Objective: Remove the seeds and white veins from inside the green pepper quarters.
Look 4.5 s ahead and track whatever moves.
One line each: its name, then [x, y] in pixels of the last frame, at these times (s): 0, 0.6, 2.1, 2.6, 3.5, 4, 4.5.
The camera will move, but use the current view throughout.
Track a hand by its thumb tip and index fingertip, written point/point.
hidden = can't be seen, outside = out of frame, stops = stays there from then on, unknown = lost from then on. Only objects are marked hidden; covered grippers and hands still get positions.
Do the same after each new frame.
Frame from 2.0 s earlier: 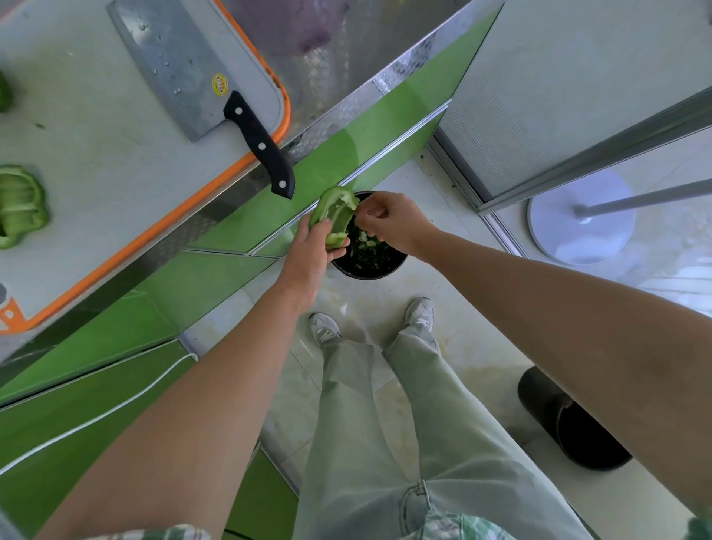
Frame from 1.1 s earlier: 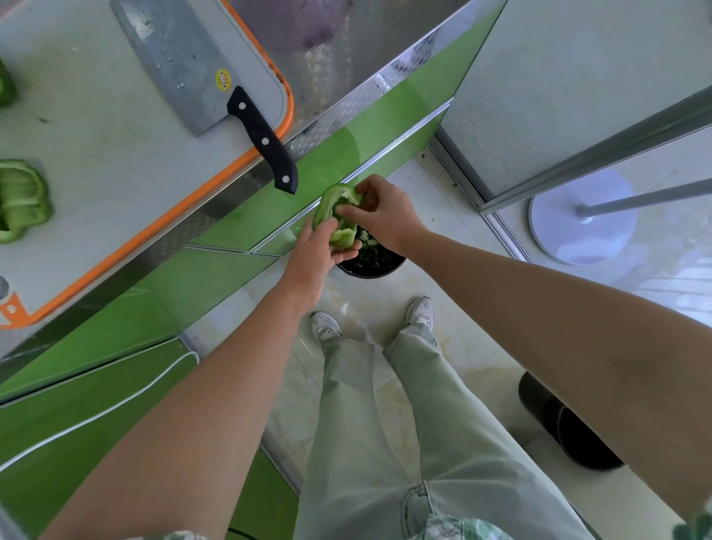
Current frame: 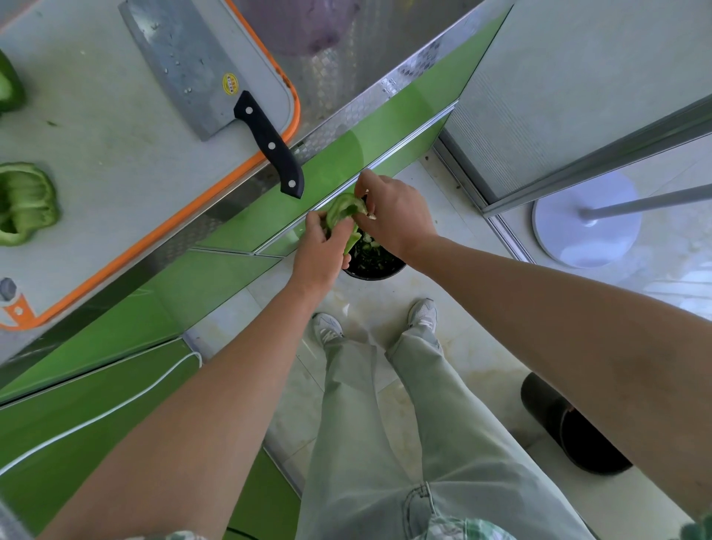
hollow green pepper quarter: [345, 216] [348, 223] [353, 224] [362, 228] [344, 231] [340, 232] [342, 237]
left hand: [346, 217]/[339, 222] [340, 222]/[342, 229] [350, 217]/[349, 224] [365, 223]/[359, 231] [340, 221]/[340, 232] [328, 220]/[336, 235] [315, 215]/[336, 243]
right hand: [356, 210]/[361, 194] [378, 206]/[376, 213] [369, 216]/[370, 209] [380, 216]/[380, 217] [354, 222]/[364, 213] [368, 208]/[371, 211] [357, 213]/[356, 211]

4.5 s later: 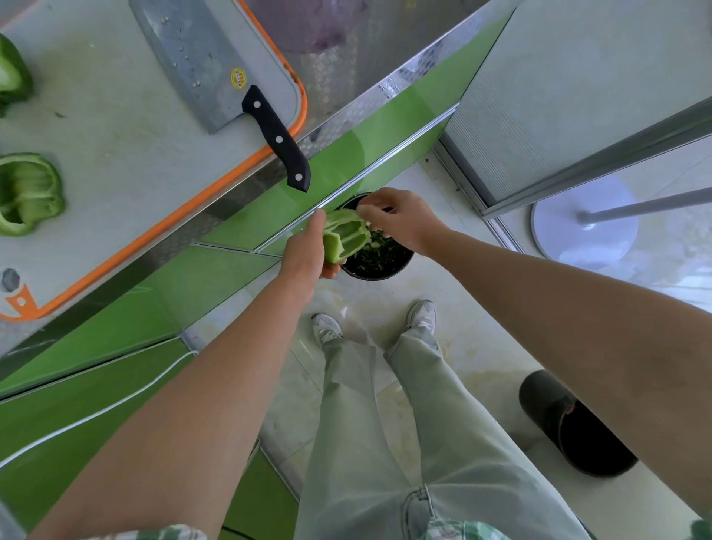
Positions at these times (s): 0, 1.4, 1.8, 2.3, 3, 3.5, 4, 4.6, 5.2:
cleaver with black handle: [218, 80] [218, 80] [218, 80] [218, 80] [215, 65] [174, 53] [122, 137] [102, 137] [102, 130]
hollow green pepper quarter: [345, 234] [350, 237] [345, 237] [316, 226] [161, 133] [31, 119] [29, 143] [14, 149] [16, 142]
left hand: [319, 212]/[339, 240] [336, 225]/[341, 232] [328, 224]/[335, 231] [294, 215]/[306, 222] [117, 137]/[100, 117] outside outside outside outside
right hand: [360, 210]/[359, 208] [352, 221]/[350, 217] [361, 217]/[353, 213] [361, 184]/[341, 180] [264, 121]/[269, 67] [187, 70]/[204, 52] [133, 147]/[151, 168] [115, 157]/[124, 176] [112, 149]/[128, 166]

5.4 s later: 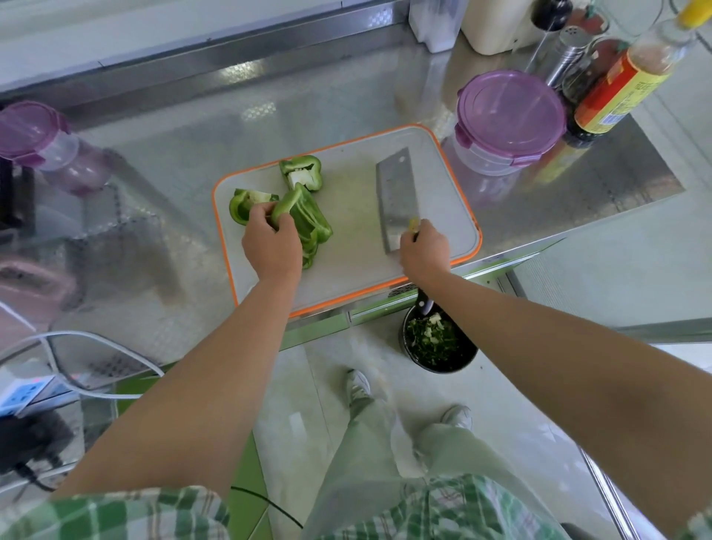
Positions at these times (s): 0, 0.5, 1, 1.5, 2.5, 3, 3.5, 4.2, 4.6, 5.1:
cleaver with black handle: [402, 216] [408, 199] [417, 190] [421, 211] [426, 246] [412, 254] [476, 282] [570, 376] [559, 389] [544, 383]
hollow green pepper quarter: [305, 215] [323, 213] [324, 215] [332, 197] [314, 206] stops
left hand: [277, 216]/[278, 210] [301, 208]/[302, 193] [304, 191]/[305, 180] [329, 193]/[330, 181] [364, 263]/[359, 241] [363, 260]/[360, 232] [434, 290]/[433, 265] [570, 392]/[576, 368] [521, 362]/[528, 343] [490, 338]/[475, 318]
right hand: [412, 232]/[410, 239] [425, 216]/[426, 225] [431, 193]/[438, 214] [434, 211]/[453, 227] [439, 250]/[443, 272] [425, 261]/[435, 282] [489, 287]/[506, 312] [585, 387]/[598, 405] [572, 399]/[584, 417] [559, 395]/[567, 413]

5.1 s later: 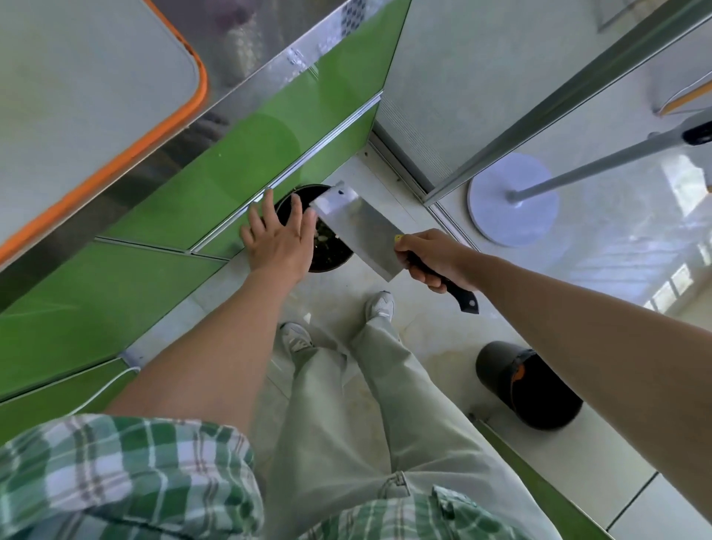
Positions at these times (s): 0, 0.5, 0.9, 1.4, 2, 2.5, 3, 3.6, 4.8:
cleaver with black handle: [376, 239] [362, 229] [370, 232] [341, 232] [355, 229] [367, 222] [383, 212] [379, 184] [357, 208]
left hand: [310, 212]/[296, 195] [325, 236]/[336, 218] [297, 214]/[283, 200] [336, 238]/[347, 216] [305, 215]/[302, 198] [311, 208]/[299, 191] [288, 214]/[307, 215] [298, 199]/[316, 198] [239, 185]/[297, 200]
right hand: [398, 246]/[407, 262] [384, 239]/[390, 252] [390, 234]/[390, 256] [359, 253]/[344, 231] [381, 252]/[380, 238] [392, 244]/[392, 233] [402, 235]/[405, 226] [406, 204]/[404, 211] [379, 212]/[386, 237]

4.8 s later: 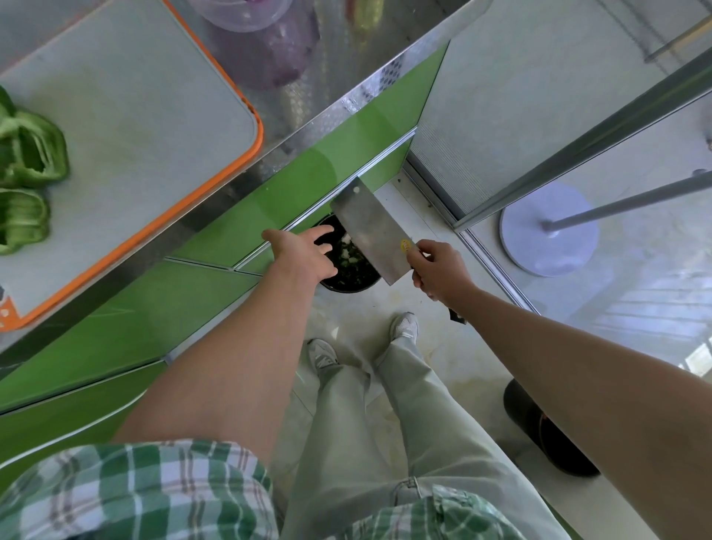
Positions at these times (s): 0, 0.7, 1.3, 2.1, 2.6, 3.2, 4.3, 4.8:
cleaver with black handle: [385, 241] [388, 245] [387, 246] [389, 219] [239, 115] [165, 104] [153, 102] [153, 102]
hollow green pepper quarter: [31, 150] [31, 150] [31, 150] [31, 150] [31, 150] [31, 150] [28, 157] [55, 147]
left hand: [282, 217]/[331, 230] [270, 210]/[316, 224] [288, 199]/[318, 224] [325, 213]/[335, 232] [147, 158]/[154, 168] outside outside outside
right hand: [406, 246]/[411, 268] [409, 247]/[414, 272] [408, 247]/[413, 272] [416, 227]/[422, 258] [264, 140]/[276, 155] [165, 128]/[176, 98] [7, 131]/outside [47, 136]/[32, 97]

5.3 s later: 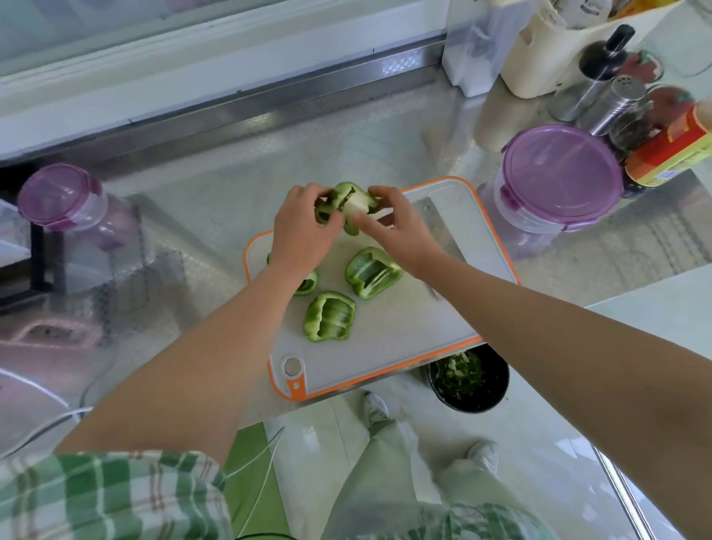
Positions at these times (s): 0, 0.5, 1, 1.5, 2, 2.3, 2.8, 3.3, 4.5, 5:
green pepper quarter with stem end: [349, 206] [501, 290] [573, 399] [538, 422] [515, 415] [511, 408] [500, 401] [495, 393] [507, 396] [505, 395]
left hand: [337, 212]/[329, 194] [498, 279]/[482, 277] [580, 396]/[573, 397] [549, 415]/[542, 421] [522, 404]/[520, 413] [516, 402]/[514, 406] [499, 397]/[501, 394] [500, 391]/[494, 386] [521, 399]/[514, 399] [515, 395]/[511, 397]
right hand: [351, 216]/[367, 192] [507, 298]/[518, 275] [596, 417]/[590, 376] [544, 437]/[555, 407] [528, 416]/[526, 402] [535, 400]/[525, 386] [544, 391]/[528, 387] [513, 398]/[511, 389] [511, 410]/[510, 404] [502, 415]/[506, 399]

